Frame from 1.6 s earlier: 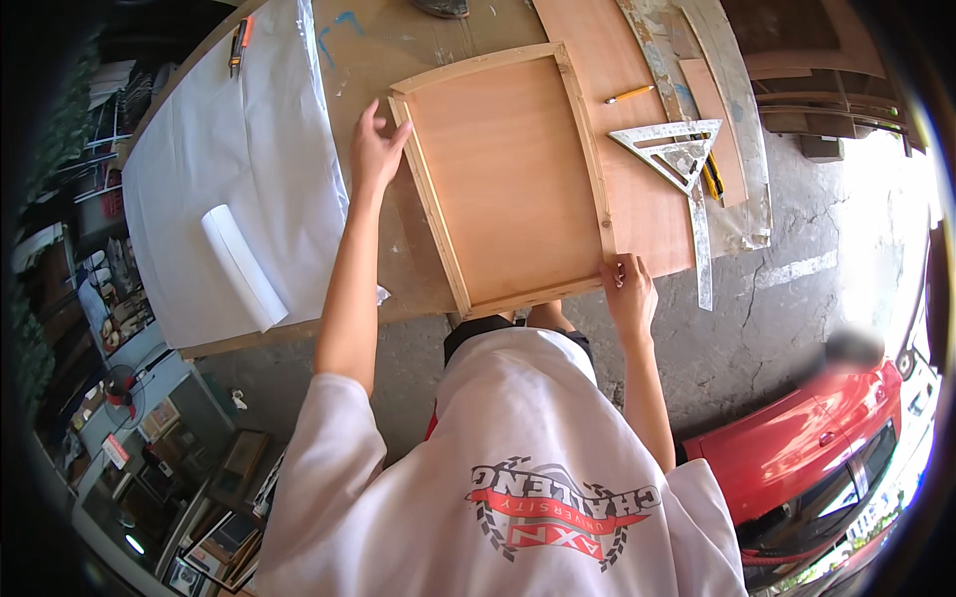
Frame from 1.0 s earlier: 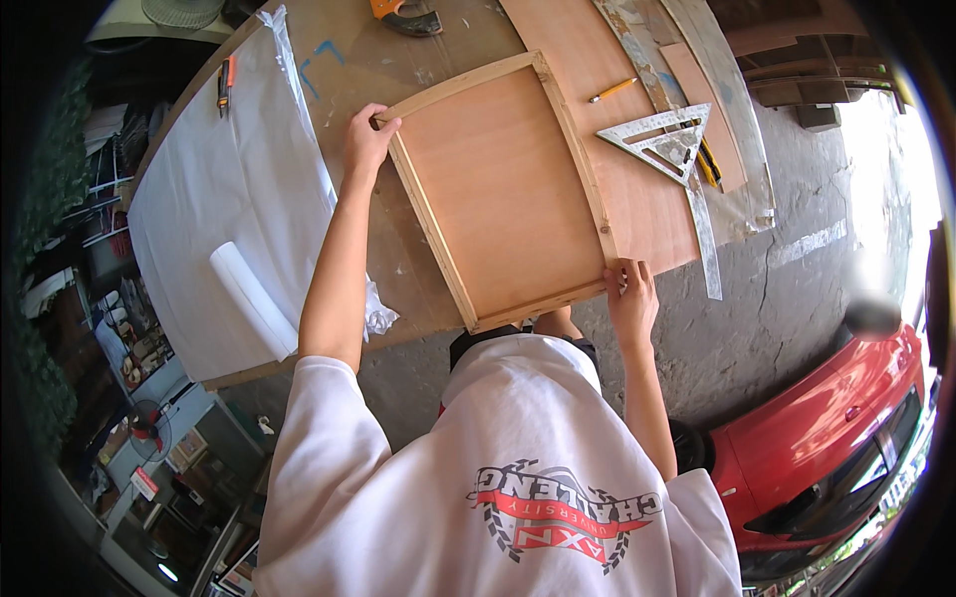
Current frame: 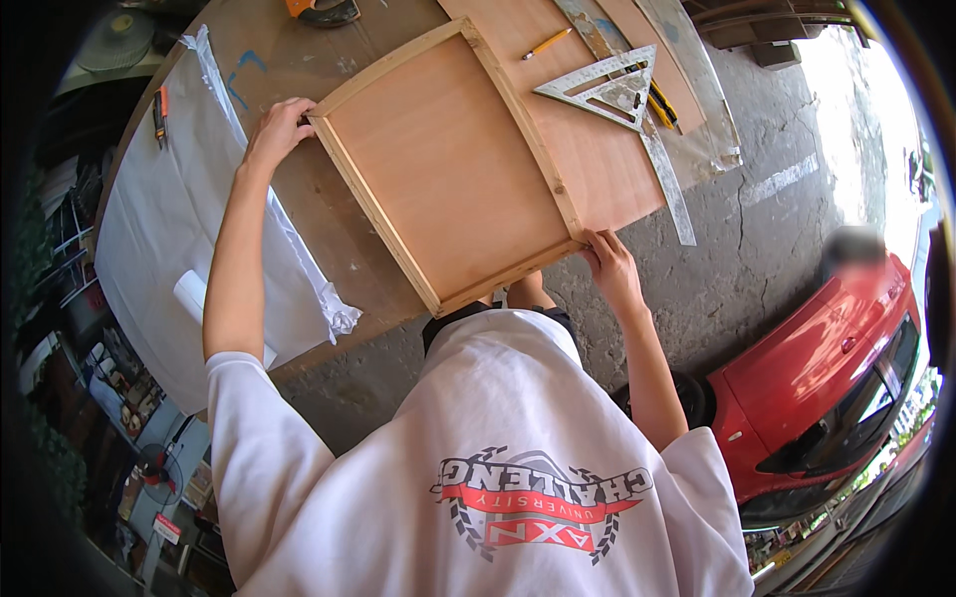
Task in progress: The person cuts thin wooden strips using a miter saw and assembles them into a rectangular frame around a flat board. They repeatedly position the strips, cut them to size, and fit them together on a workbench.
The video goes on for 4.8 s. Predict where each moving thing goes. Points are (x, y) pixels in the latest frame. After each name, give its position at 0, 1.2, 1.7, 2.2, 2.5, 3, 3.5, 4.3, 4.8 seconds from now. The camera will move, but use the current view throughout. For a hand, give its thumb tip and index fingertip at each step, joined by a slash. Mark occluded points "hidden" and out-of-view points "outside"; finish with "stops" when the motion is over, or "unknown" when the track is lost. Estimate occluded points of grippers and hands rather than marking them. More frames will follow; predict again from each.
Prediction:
L-shaped wooden frame half with knot: (526, 122) (525, 114) (523, 124) (523, 124) (519, 125) (516, 119) (514, 119) (531, 105) (531, 103)
left hand: (311, 130)/(314, 105) (311, 123)/(316, 99) (368, 235)/(344, 223) (360, 271)/(340, 261) (442, 307)/(401, 288) (435, 308)/(403, 289) (431, 289)/(379, 282) (331, 114)/(310, 103) (307, 109)/(305, 106)
right hand: (583, 250)/(585, 234) (589, 243)/(587, 225) (616, 206)/(610, 196) (598, 250)/(600, 234) (574, 250)/(574, 222) (585, 249)/(570, 225) (588, 244)/(571, 226) (615, 240)/(580, 236) (607, 244)/(582, 237)

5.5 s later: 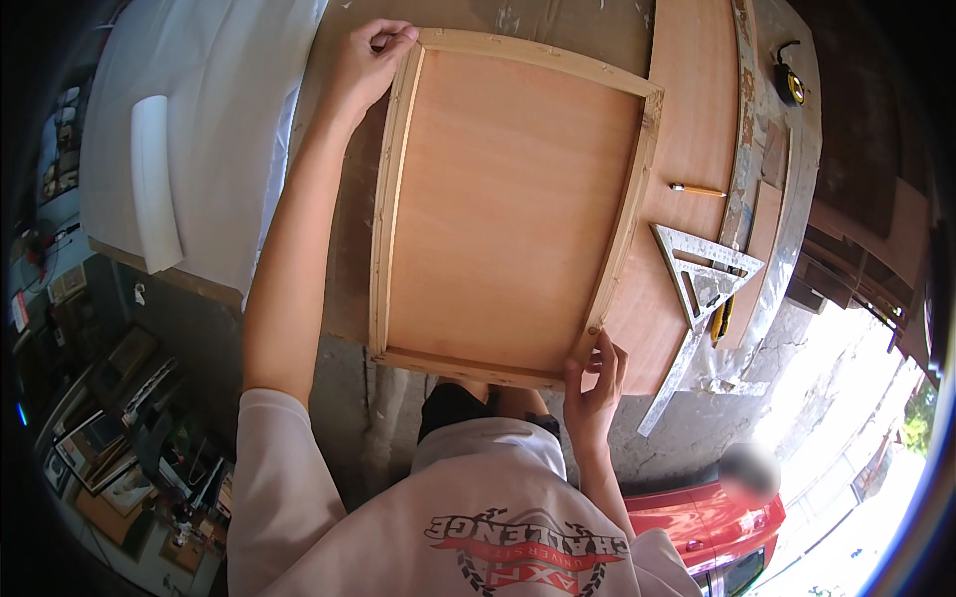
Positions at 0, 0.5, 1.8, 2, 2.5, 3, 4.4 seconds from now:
L-shaped wooden frame half with knot: (627, 224) (627, 225) (609, 275) (636, 257) (653, 246) (678, 244) (611, 238)
left hand: (421, 33)/(407, 29) (435, 64)/(409, 50) (551, 420)/(563, 393) (589, 412)/(605, 387) (591, 410)/(605, 379) (600, 420)/(615, 388) (548, 416)/(556, 401)
right hand: (571, 361)/(603, 329) (574, 349)/(606, 321) (496, 84)/(494, 51) (420, 34)/(424, 9) (430, 36)/(419, 28) (441, 38)/(435, 30) (407, 53)/(408, 50)

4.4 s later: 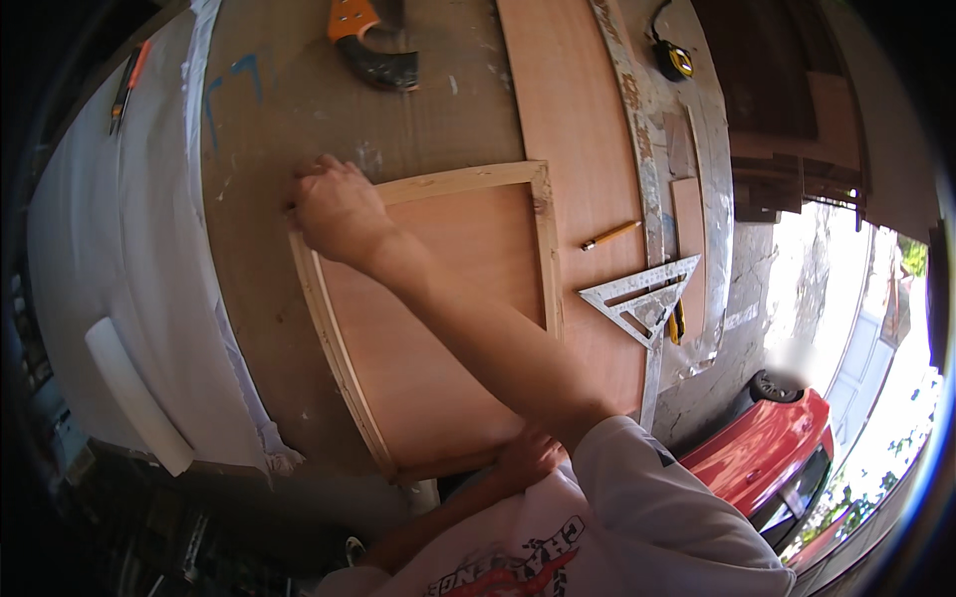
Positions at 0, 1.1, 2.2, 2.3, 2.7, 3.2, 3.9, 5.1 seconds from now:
L-shaped wooden frame half: (335, 358) (331, 370) (346, 358) (346, 367) (327, 371) (239, 506) (198, 189) (106, 425)
L-shaped wooden frame half with knot: (550, 284) (449, 283) (531, 307) (530, 310) (531, 299) (542, 306) (545, 300) (533, 306)
left hand: (554, 461)/(556, 445) (529, 460)/(532, 444) (286, 208)/(284, 215) (291, 207)/(286, 213) (292, 236)/(269, 230) (98, 482)/(100, 468) (128, 257)/(148, 248) (429, 199)/(409, 170)
right hand: (295, 217)/(294, 212) (256, 224)/(252, 224) (515, 172)/(521, 168) (514, 173)/(521, 166) (507, 177)/(528, 144) (585, 240)/(589, 211) (549, 407)/(562, 385) (541, 425)/(550, 420)

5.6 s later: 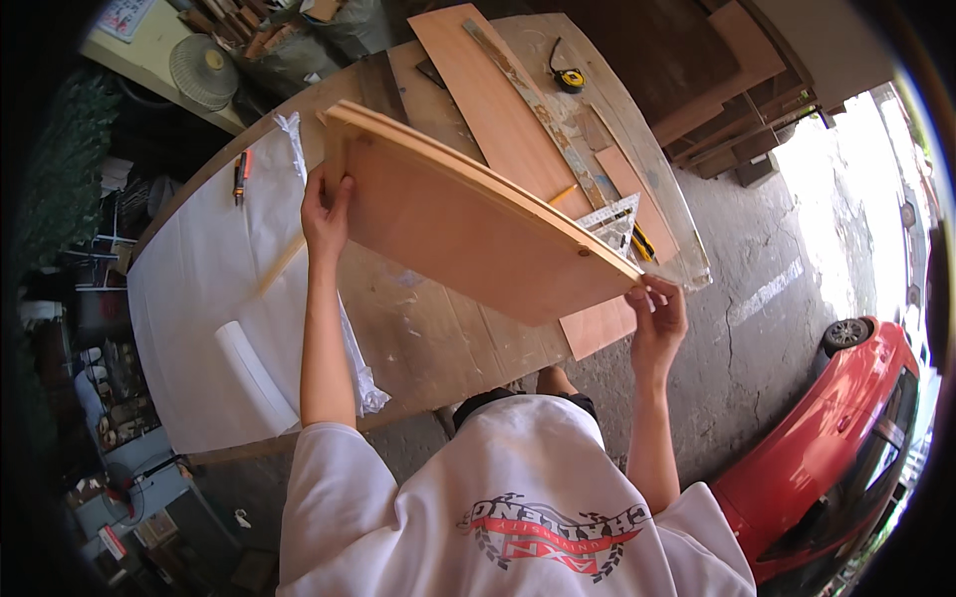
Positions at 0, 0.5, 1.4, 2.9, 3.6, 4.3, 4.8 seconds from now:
rectangular plywood board: (466, 231) (516, 306) (519, 308) (515, 292) (475, 309) (485, 335) (481, 331)
L-shaped wooden frame half with knot: (493, 182) (517, 278) (516, 250) (509, 354) (504, 367) (517, 390) (513, 390)
left hand: (351, 180)/(340, 165) (398, 310)/(387, 304) (401, 275)/(382, 265) (424, 332)/(410, 327) (417, 379)/(401, 378) (454, 431)/(418, 412) (439, 427)/(424, 420)
right hand: (637, 292)/(642, 284) (673, 282)/(673, 273) (650, 236)/(644, 227) (575, 331)/(592, 305) (588, 317)/(593, 305) (601, 353)/(601, 332) (605, 350)/(603, 343)

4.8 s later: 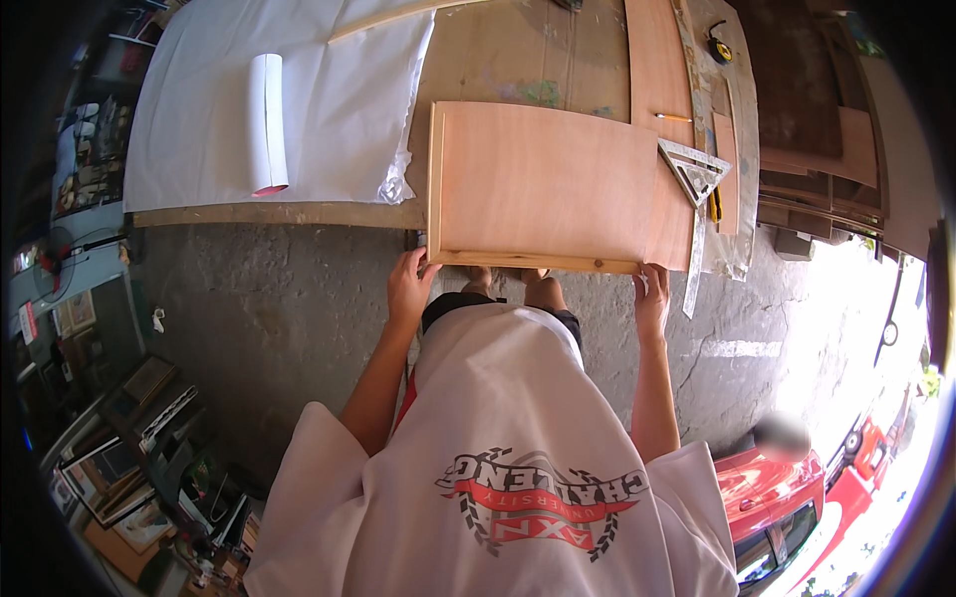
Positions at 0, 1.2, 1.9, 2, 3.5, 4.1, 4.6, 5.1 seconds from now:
rectangular plywood board: (545, 182) (542, 184) (530, 190) (526, 188) (552, 171) (551, 174) (528, 193) (536, 190)
L-shaped wooden frame half with knot: (538, 261) (531, 257) (501, 254) (501, 252) (498, 249) (499, 251) (478, 249) (460, 235)
left hand: (437, 265)/(426, 249) (419, 251)/(411, 245) (449, 248)/(421, 242) (449, 246)/(425, 241) (460, 248)/(448, 238) (464, 248)/(451, 238) (465, 258)/(449, 248) (467, 268)/(445, 257)
right hand: (641, 274)/(643, 265) (633, 276)/(636, 270) (552, 266)/(555, 240) (529, 265)/(529, 237) (525, 256)/(528, 239) (523, 260)/(524, 240) (459, 89)/(458, 77) (455, 95)/(458, 86)

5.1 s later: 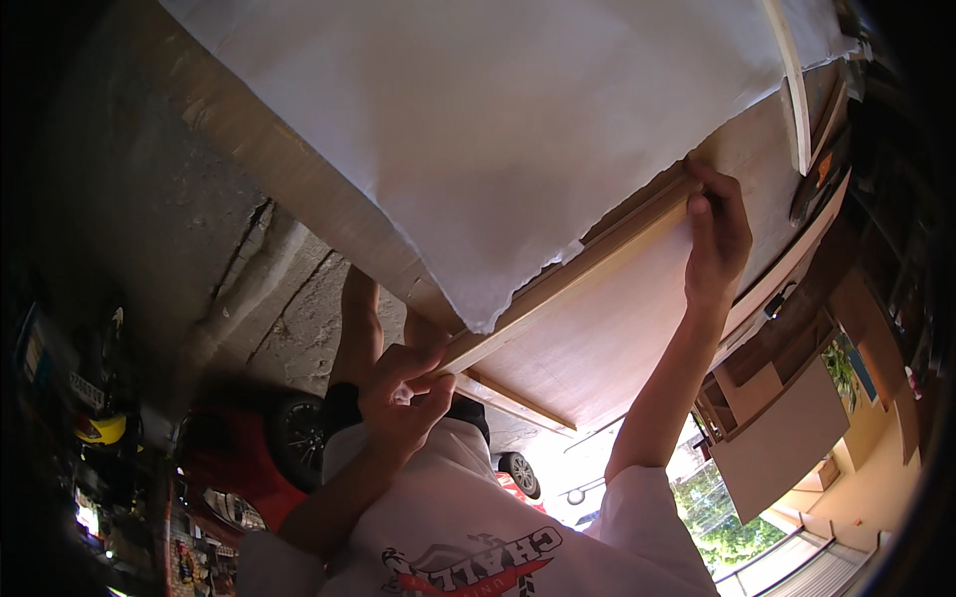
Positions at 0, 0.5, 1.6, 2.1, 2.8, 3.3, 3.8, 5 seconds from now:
rectangular plywood board: (590, 331) (601, 334) (601, 343) (603, 335) (598, 331) (600, 336) (633, 372) (604, 321)
L-shaped wooden frame half with knot: (508, 400) (515, 389) (502, 403) (506, 396) (509, 398) (543, 427) (497, 391) (494, 324)
left hand: (452, 383)/(435, 355) (447, 394)/(431, 362) (473, 386)/(446, 369) (454, 393)/(431, 381) (448, 388)/(408, 369) (585, 257)/(625, 219) (564, 181)/(602, 153) (575, 52)/(598, 15)
right hand: (693, 190)/(695, 166) (689, 201)/(694, 181) (714, 189)/(712, 170) (692, 200)/(696, 179) (674, 202)/(687, 178) (660, 186)/(679, 163) (652, 304)/(674, 298) (558, 413)/(560, 411)

